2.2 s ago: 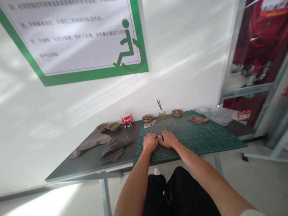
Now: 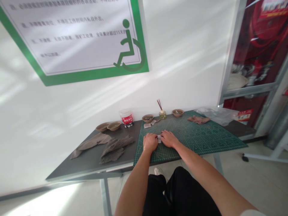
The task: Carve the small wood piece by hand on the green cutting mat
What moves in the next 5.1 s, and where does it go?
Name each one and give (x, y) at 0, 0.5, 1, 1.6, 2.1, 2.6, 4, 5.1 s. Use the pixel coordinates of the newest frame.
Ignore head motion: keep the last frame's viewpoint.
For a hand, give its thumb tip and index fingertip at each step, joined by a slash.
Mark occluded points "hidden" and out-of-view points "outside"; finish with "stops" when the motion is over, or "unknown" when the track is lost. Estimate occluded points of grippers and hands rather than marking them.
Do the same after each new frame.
right hand: (161, 137)/(160, 136) (158, 142)/(160, 137) stops

